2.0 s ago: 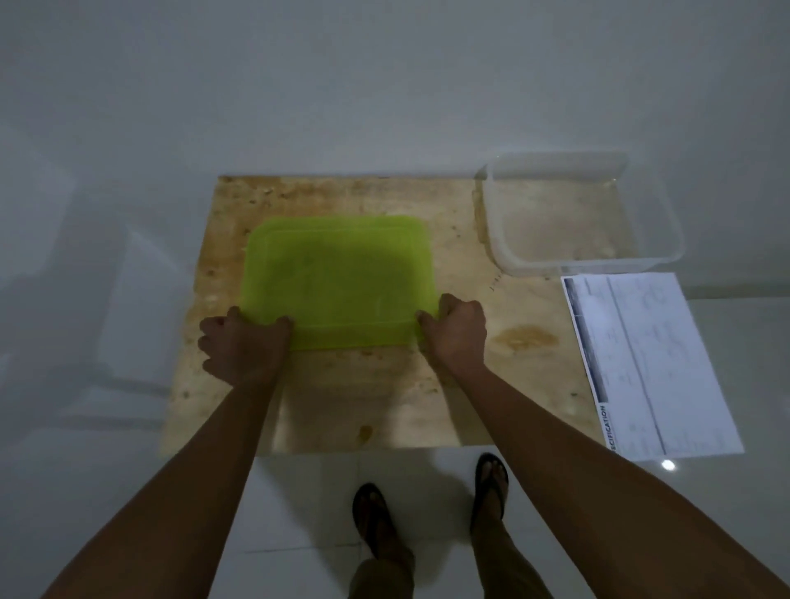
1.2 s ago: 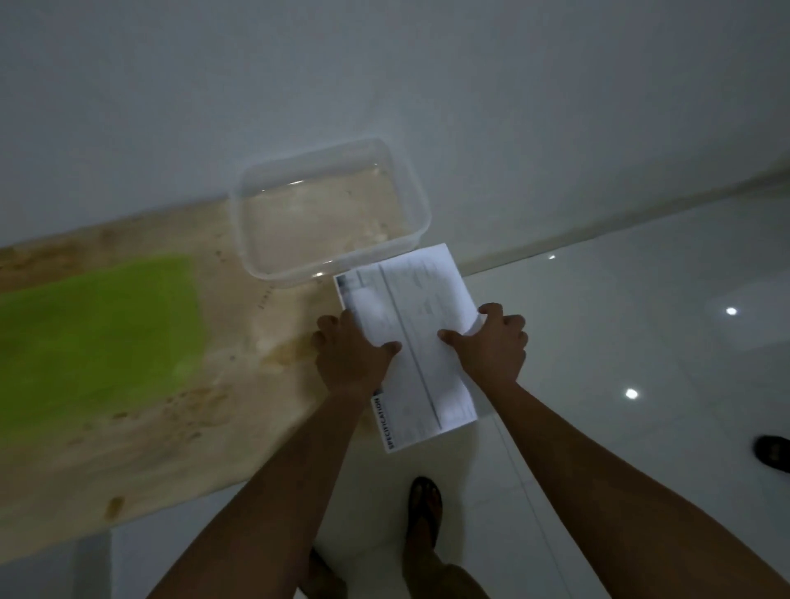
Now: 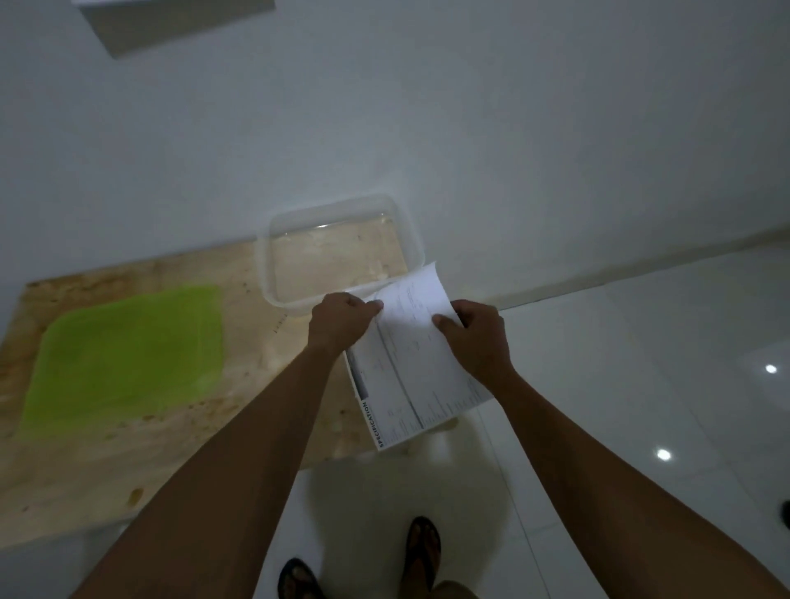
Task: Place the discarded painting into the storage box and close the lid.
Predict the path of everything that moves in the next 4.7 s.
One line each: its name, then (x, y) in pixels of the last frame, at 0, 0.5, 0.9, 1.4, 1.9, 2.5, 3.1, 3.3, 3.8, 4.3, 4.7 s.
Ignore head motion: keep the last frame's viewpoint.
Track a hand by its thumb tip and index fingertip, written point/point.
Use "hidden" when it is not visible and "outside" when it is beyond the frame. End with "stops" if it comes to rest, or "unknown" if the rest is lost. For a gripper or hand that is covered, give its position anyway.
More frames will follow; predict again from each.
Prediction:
white specification sheet: (411, 354) (349, 309) (299, 200) (277, 217) (338, 238) (334, 254) (336, 224) stops
stack of picture leaflets: hidden (404, 355) (404, 355) (404, 355) (404, 355) (404, 355) (400, 347) (400, 346) (406, 344) (355, 245) (324, 208)
left hand: (381, 303)/(369, 321) (288, 166)/(298, 234) (217, 215)/(227, 191) (235, 238)/(242, 222) (263, 265)/(267, 255) (271, 292)/(271, 287) (370, 356)/(358, 342) (384, 366)/(364, 353) (393, 360)/(377, 353) (352, 261)/(353, 259) (304, 231)/(300, 230)
right hand: (437, 318)/(443, 327) (350, 290)/(328, 277) (377, 197)/(394, 213) (346, 264)/(363, 295) (405, 241)/(407, 233) (392, 266)/(406, 250) (435, 338)/(439, 344) (434, 353)/(433, 360) (440, 351)/(438, 348) (379, 282)/(374, 272) (380, 227)/(381, 229)

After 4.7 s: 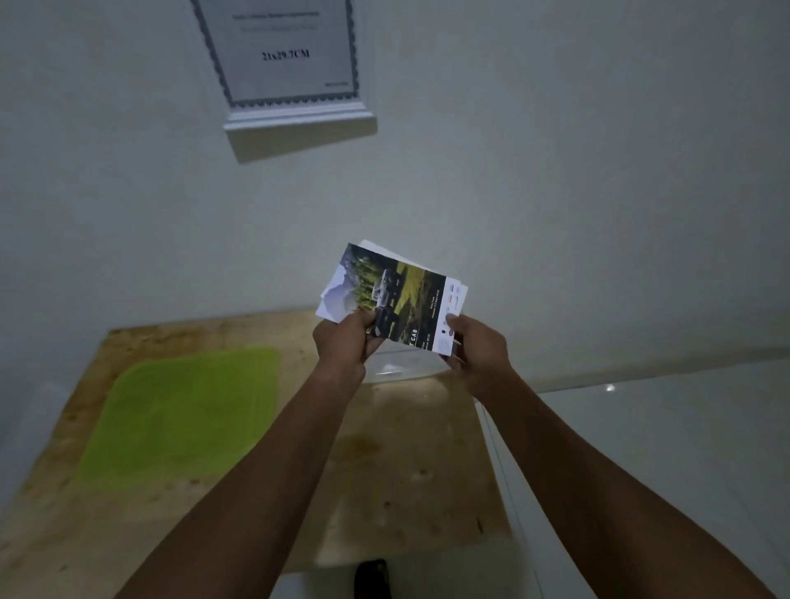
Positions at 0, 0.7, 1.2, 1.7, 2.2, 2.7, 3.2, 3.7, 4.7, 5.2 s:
green translucent plastic lid: (183, 416) (183, 416) (183, 416) (183, 416) (178, 413) (198, 392) (386, 335) (394, 328) stops
stack of picture leaflets: (394, 298) (389, 334) stops
left hand: (377, 319)/(373, 319) (349, 335)/(341, 340) (326, 365)/(326, 338) (264, 411)/(253, 387) (121, 438)/(93, 427) (118, 404)/(98, 407) (317, 331)/(302, 328) (332, 329)/(314, 328) (331, 325)/(328, 334) (333, 322)/(325, 329)
right hand: (447, 321)/(446, 321) (428, 328)/(437, 334) (452, 343)/(462, 325) (352, 402)/(361, 380) (247, 405)/(257, 422) (272, 380)/(290, 372) (454, 332)/(475, 327) (456, 323)/(469, 317) (460, 319)/(462, 328) (464, 317)/(461, 327)

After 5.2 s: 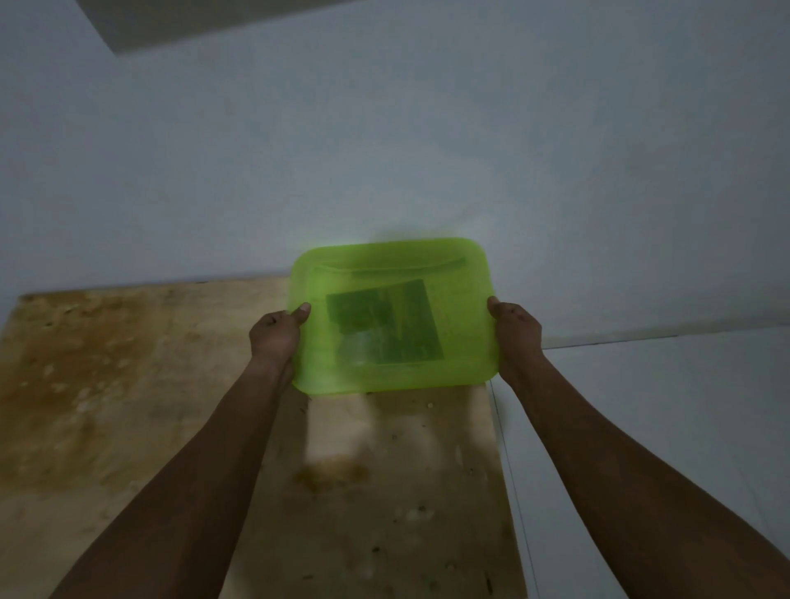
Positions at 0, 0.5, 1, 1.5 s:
left hand: (311, 305)/(300, 314) (306, 273)/(302, 283) (304, 318)/(291, 330) (303, 319)/(285, 329)
right hand: (490, 304)/(484, 317) (476, 237)/(476, 259) (482, 289)/(495, 290) (483, 312)/(493, 311)

